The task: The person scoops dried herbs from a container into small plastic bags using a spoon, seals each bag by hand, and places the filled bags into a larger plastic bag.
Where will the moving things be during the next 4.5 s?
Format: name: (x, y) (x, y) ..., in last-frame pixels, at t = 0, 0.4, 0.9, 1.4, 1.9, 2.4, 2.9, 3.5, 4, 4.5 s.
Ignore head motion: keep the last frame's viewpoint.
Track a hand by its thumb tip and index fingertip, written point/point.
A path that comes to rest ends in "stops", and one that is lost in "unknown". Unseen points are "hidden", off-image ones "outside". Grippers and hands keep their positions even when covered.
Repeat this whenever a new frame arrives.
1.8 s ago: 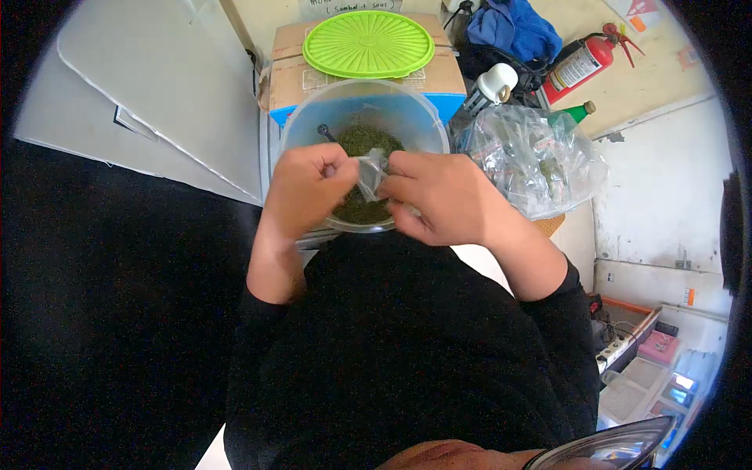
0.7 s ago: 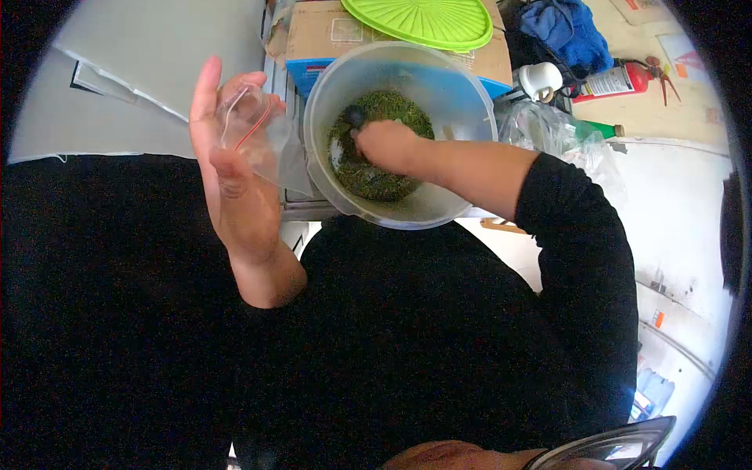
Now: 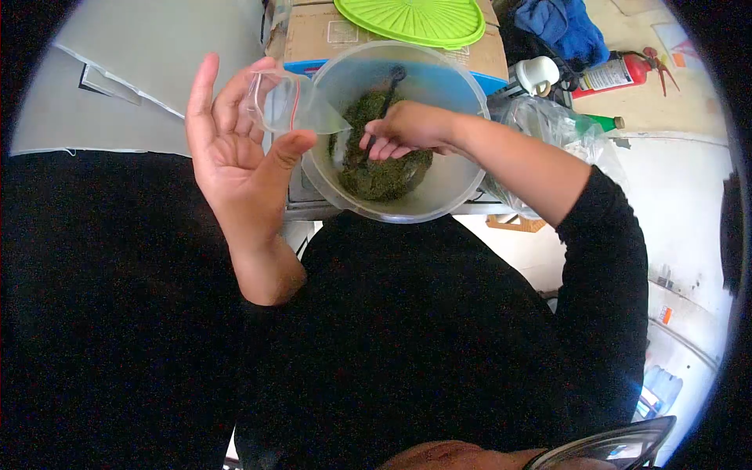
black long-handled spoon: (382, 113) (483, 94) (489, 176) hidden hidden hidden (391, 159) stops
small clear zip bag: (291, 106) (353, 109) (424, 137) (429, 137) (458, 162) (468, 172) (464, 182) (475, 193) (510, 204) hidden
left hand: (323, 130)/(211, 60) (391, 135)/(297, 47) (434, 146)/(388, 53) (455, 152)/(401, 60) (435, 131)/(438, 129) (448, 141)/(445, 134) (462, 149)/(459, 145) (462, 159)/(460, 152) (498, 184)/(496, 183) (426, 116)/(418, 76)
right hand: (367, 128)/(365, 148) (512, 76)/(476, 89) (481, 171)/(476, 161) (436, 173)/(441, 128) (492, 139)/(482, 130) (499, 147)/(491, 137) (485, 161)/(477, 149) (491, 172)/(488, 163) (541, 191)/(540, 191) (473, 182)/(466, 171)

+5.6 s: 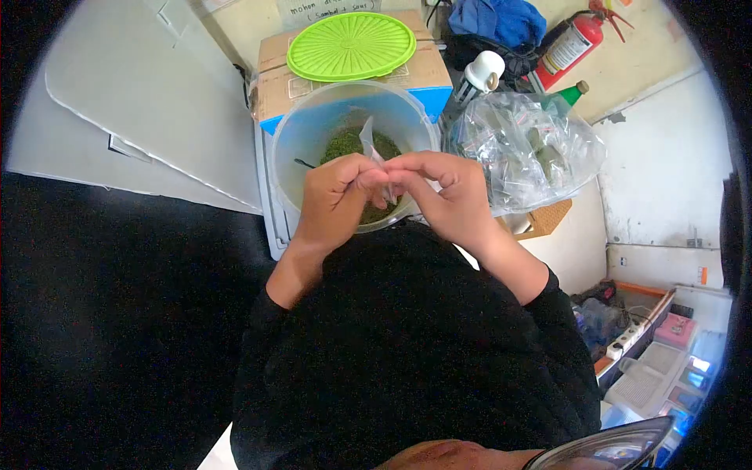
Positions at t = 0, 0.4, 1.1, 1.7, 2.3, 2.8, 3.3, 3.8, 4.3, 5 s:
black long-handled spoon: (307, 164) (307, 164) (307, 164) (315, 180) (332, 110) (376, 122) hidden hidden hidden (357, 179)
small clear zip bag: (375, 153) (379, 158) (233, 162) (229, 149) (268, 146) (349, 153) (343, 145) (364, 162) (375, 172) hidden
left hand: (384, 174)/(385, 183) (367, 177)/(359, 194) (193, 175)/(240, 125) (238, 161)/(195, 126) (298, 163)/(249, 120) (370, 166)/(334, 129) (363, 162)/(338, 116) (352, 148)/(347, 133) (366, 154)/(367, 149) (325, 141)/(327, 131)
right hand: (392, 184)/(393, 166) (390, 175)/(390, 164) (317, 158)/(326, 150) (339, 207)/(348, 198) (359, 117)/(361, 135) (413, 124)/(402, 126) (403, 157)/(385, 148) (367, 156)/(370, 135) (378, 154)/(375, 150) (519, 149)/(518, 139)

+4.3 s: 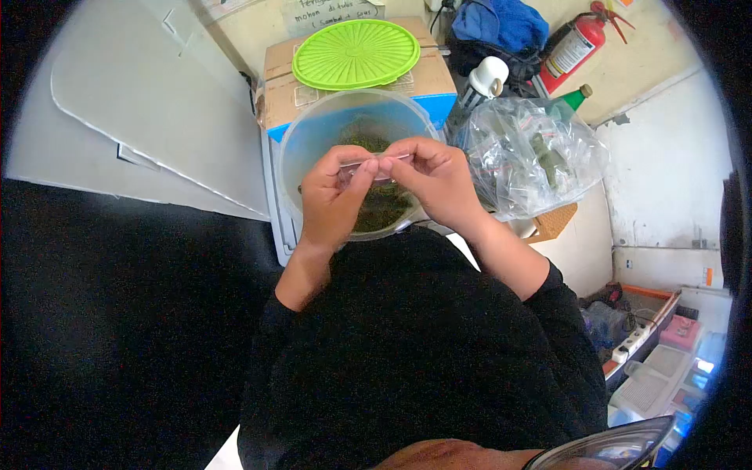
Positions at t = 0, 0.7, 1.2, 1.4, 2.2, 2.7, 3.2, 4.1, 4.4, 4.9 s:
black long-handled spoon: hidden (364, 188) (364, 188) (364, 188) (364, 188) (335, 183) (319, 181) (364, 156) (360, 158) (368, 163)
small clear zip bag: hidden hidden hidden (461, 142) (374, 162) (315, 215) (230, 194) (225, 194) (229, 191) (254, 163)
left hand: (372, 164)/(373, 159) (332, 151)/(333, 141) (351, 155)/(353, 149) (397, 170)/(399, 175) (376, 187)/(370, 201) (279, 203)/(331, 163) (185, 213)/(213, 149) (179, 203)/(210, 149) (187, 199)/(206, 151) (266, 177)/(223, 139)
right hand: (384, 164)/(381, 160) (522, 157)/(522, 146) (443, 170)/(443, 170) (467, 144)/(466, 144) (396, 174)/(395, 166) (321, 202)/(310, 201) (341, 188)/(344, 182) (382, 160)/(382, 158) (380, 170)/(384, 166) (354, 186)/(368, 199)

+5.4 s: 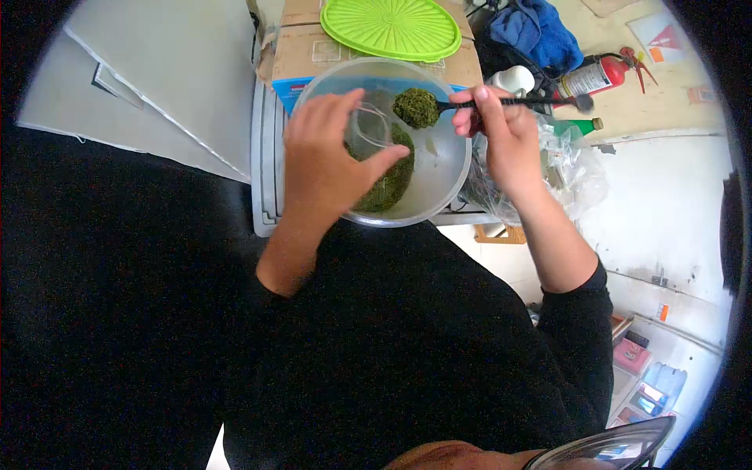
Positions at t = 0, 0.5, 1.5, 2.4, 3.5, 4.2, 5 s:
black long-handled spoon: (482, 103) (460, 142) hidden (432, 195) hidden hidden (376, 140)
small clear zip bag: (370, 128) (389, 139) (429, 174) hidden hidden hidden hidden
small clear zip bag: hidden hidden hidden hidden (444, 167) (369, 189) (269, 105)
left hand: (395, 150)/(361, 96) (404, 150)/(381, 103) (421, 149)/(423, 141) (427, 149)/(423, 139) (455, 192)/(446, 200) (342, 165)/(374, 130) (291, 123)/(210, 70)
right hand: (478, 89)/(452, 103) (440, 145)/(434, 134) (441, 153)/(437, 148) (442, 193)/(439, 190) (465, 199)/(463, 190) (384, 179)/(371, 159) (366, 149)/(365, 153)

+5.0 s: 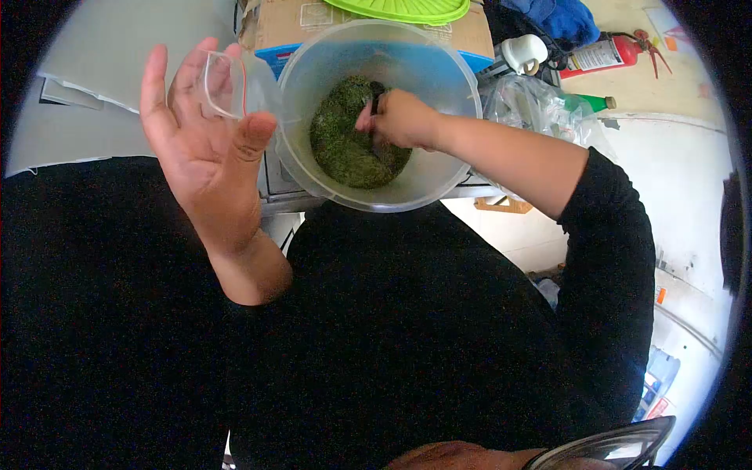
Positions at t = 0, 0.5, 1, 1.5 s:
black long-handled spoon: (375, 110) (368, 130) (473, 85) (481, 147)
small clear zip bag: (239, 87) (280, 85) (319, 85) (399, 116)
left hand: (267, 110)/(164, 53) (313, 111)/(181, 42) (361, 113)/(266, 27) (419, 136)/(356, 36)
right hand: (364, 121)/(363, 125) (361, 138)/(357, 144) (510, 66)/(491, 63) (500, 177)/(492, 167)

